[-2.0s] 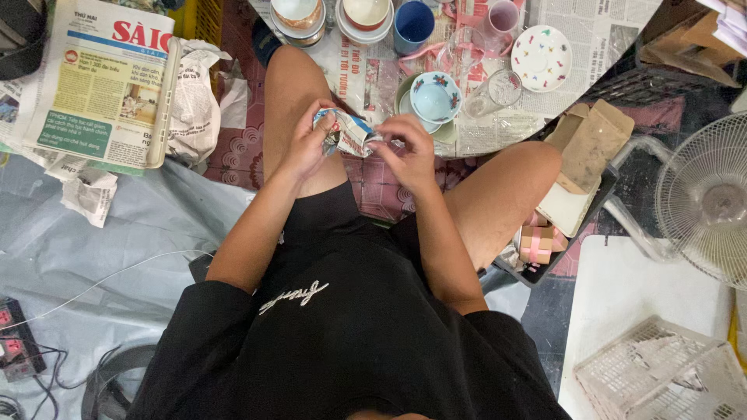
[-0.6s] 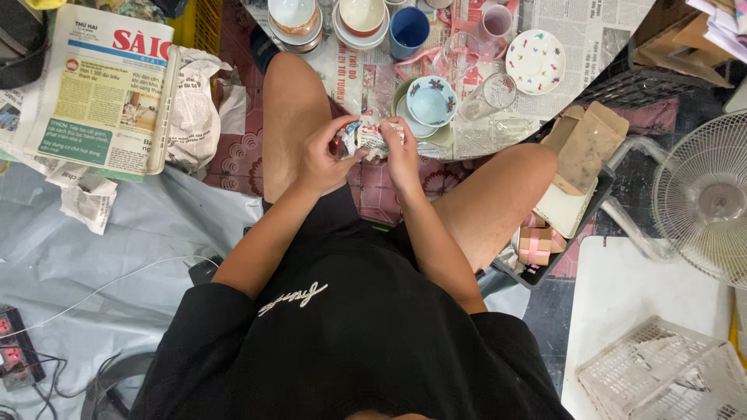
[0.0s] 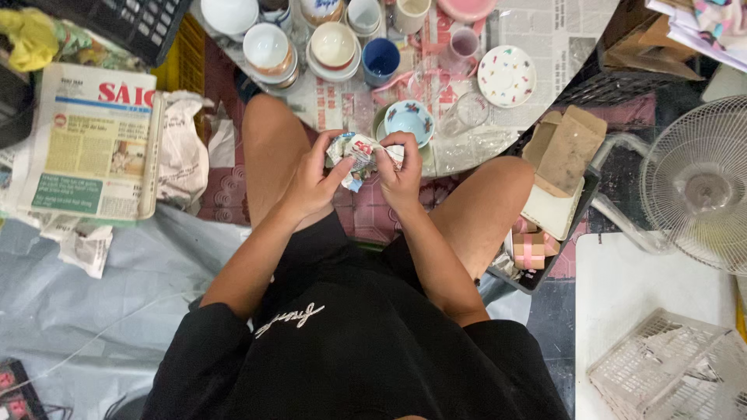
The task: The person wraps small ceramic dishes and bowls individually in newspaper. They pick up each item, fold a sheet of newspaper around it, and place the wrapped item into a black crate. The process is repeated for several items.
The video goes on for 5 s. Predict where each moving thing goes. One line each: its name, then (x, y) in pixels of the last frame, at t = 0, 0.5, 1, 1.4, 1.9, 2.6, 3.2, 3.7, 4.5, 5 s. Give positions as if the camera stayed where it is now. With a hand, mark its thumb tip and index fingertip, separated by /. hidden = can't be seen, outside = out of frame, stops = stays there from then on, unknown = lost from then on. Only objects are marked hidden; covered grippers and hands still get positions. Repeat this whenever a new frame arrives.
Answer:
small dish wrapped in newspaper: (362, 155) (423, 7) outside outside outside outside stops
left hand: (350, 162)/(344, 137) (409, 8)/outside outside outside outside (398, 67)/(419, 34) outside outside outside outside
right hand: (378, 148)/(386, 145) (452, 67)/(483, 25) (419, 93)/(450, 55) (407, 95)/(431, 56) (406, 95)/(427, 59) (399, 107)/(415, 57) (285, 155)/(283, 87) (249, 158)/(246, 98) (228, 163)/(217, 121) (226, 176)/(215, 133)

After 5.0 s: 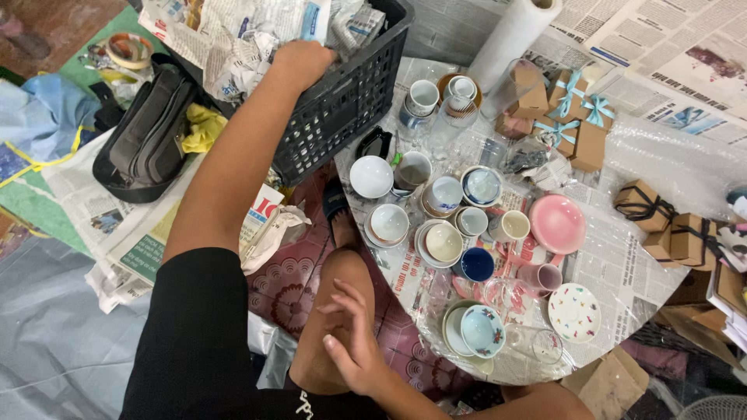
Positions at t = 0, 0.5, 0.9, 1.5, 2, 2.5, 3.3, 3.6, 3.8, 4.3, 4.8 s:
newspaper sheet with red and blue lettering: hidden (357, 25) (374, 85) (454, 353) (454, 360) (461, 356) (456, 353) (462, 329) (465, 332) (461, 345) (470, 316)
left hand: (321, 62)/(328, 60) (346, 21)/(336, 13) (360, 74)/(349, 70) (452, 360)/(454, 340) (449, 345)/(451, 338) (451, 338)/(449, 336) (457, 347)/(453, 342) (440, 313)/(438, 313) (445, 317)/(440, 311) (459, 360)/(460, 338) (426, 301)/(430, 295)
right hand: (328, 336)/(336, 294) (324, 340)/(332, 297) (356, 333)/(361, 298) (459, 353)/(474, 336) (465, 366)/(480, 348) (476, 360)/(505, 346) (462, 350)/(462, 337) (488, 346)/(489, 336) (488, 349)/(493, 347) (464, 350)/(482, 361) (524, 354)/(523, 359)

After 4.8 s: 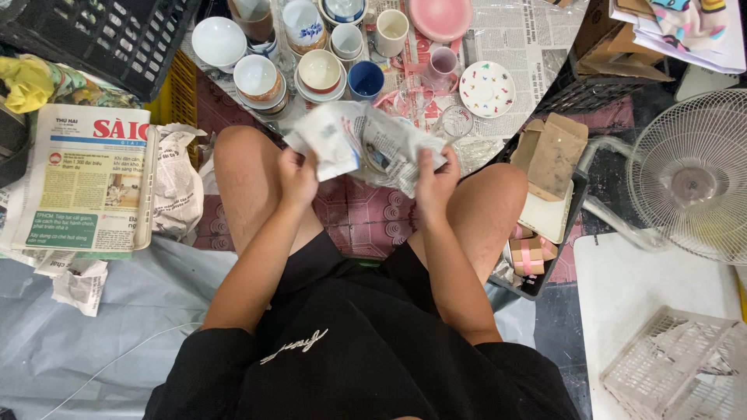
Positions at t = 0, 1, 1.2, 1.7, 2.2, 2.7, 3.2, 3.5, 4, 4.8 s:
newspaper sheet with red and blue lettering: (364, 140) (290, 171) (273, 198) (273, 224) (291, 231) (250, 189) (278, 210) (275, 223) (273, 211) (256, 196)
left hand: (318, 146)/(321, 140) (224, 172)/(225, 163) (208, 203)/(205, 191) (220, 217)/(192, 208) (250, 241)/(221, 192) (194, 191)/(170, 178) (218, 226)/(175, 188) (204, 228)/(194, 246) (207, 215)/(188, 243) (278, 214)/(255, 175)
right hand: (425, 149)/(428, 155) (400, 181)/(391, 182) (359, 214)/(349, 210) (344, 238)/(336, 228) (340, 223)/(333, 211) (338, 207)/(333, 188) (336, 211)/(338, 186) (328, 230)/(334, 176) (327, 222)/(332, 171) (327, 211)/(324, 177)

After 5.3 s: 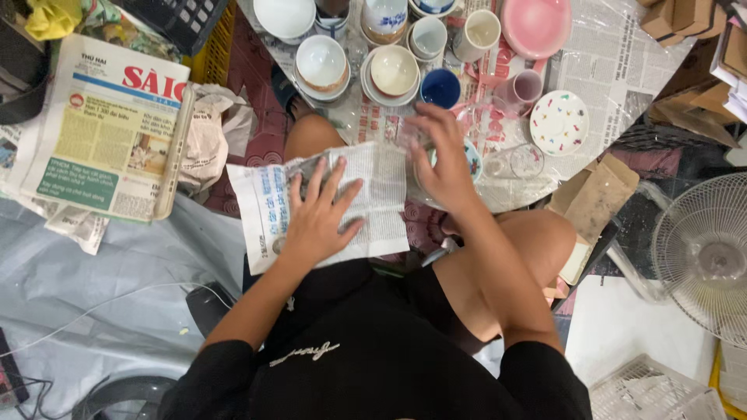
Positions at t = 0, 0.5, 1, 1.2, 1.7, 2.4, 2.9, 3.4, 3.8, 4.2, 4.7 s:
newspaper sheet with red and blue lettering: (321, 207) (325, 198) (327, 198) (318, 202) (315, 212) (337, 212) (350, 208) (319, 213) (311, 226) stops
small red bowl with cream interior: (393, 70) (392, 67) (391, 66) (365, 116) (343, 202) (333, 208) (326, 211) hidden hidden hidden hidden
left hand: (363, 222)/(361, 183) (366, 213)/(363, 182) (364, 213)/(361, 184) (362, 216)/(360, 186) (291, 225)/(267, 202) (324, 251)/(317, 227) (324, 238)/(317, 224) (323, 242)/(315, 224) (293, 216)/(297, 192) (310, 199)/(322, 185) (310, 201)/(313, 201)
right hand: (413, 145)/(410, 121) (373, 97)/(401, 34) (369, 92)/(401, 27) (347, 149)/(375, 77) (325, 224)/(345, 172) (321, 233)/(333, 183) (375, 170)/(415, 135) (327, 242)/(320, 213) (305, 273)/(311, 211) (307, 269)/(314, 210) (317, 261)/(308, 228)

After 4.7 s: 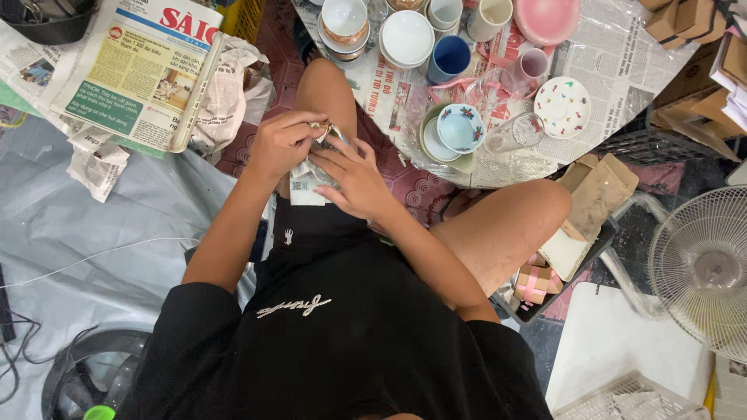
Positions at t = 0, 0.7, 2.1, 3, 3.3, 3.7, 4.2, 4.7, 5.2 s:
newspaper sheet with red and blue lettering: (316, 157) (331, 156) (321, 152) (332, 143) (329, 137) (334, 135) (331, 134) (353, 135) (467, 139)
left hand: (316, 131)/(319, 131) (312, 135)/(329, 129) (292, 160)/(313, 149) (321, 149)/(314, 148) (319, 162)/(331, 154) (321, 162)/(329, 147) (320, 161)/(325, 149) (339, 160)/(342, 143) (445, 162)/(451, 146)
right hand: (317, 191)/(311, 159) (369, 169)/(354, 156) (348, 146)/(337, 129) (336, 163)/(331, 133) (335, 151)/(337, 129) (338, 144)/(354, 129) (349, 164)/(337, 145) (362, 163)/(358, 141) (458, 171)/(461, 149)

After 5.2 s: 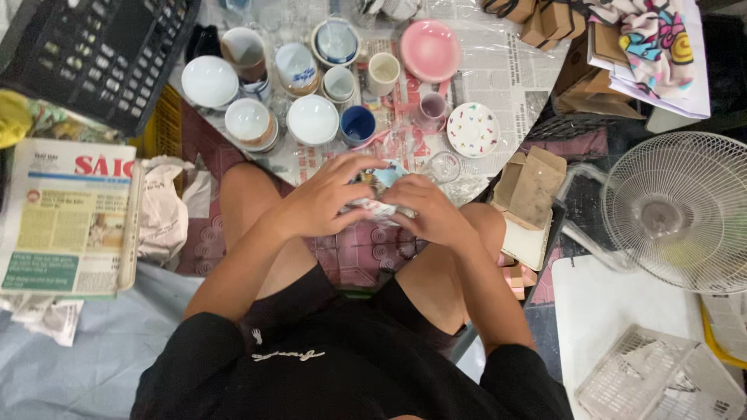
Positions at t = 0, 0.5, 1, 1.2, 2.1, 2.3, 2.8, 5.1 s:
newspaper sheet with red and blue lettering: (375, 196) (433, 81) (444, 19) (444, 1) outside stops
left hand: (369, 218)/(369, 202) (416, 143)/(410, 103) (415, 160)/(413, 114) (402, 150)/(397, 98) (388, 152)/(377, 113) (325, 143)/(297, 105) (119, 67)/(122, 52) outside
right hand: (389, 218)/(382, 200) (446, 114)/(442, 98) (449, 42)/(447, 30) (449, 23)/(448, 14) (370, 51)/(361, 37) (330, 94)/(311, 68) (231, 196)/(203, 149) (232, 189)/(220, 142)

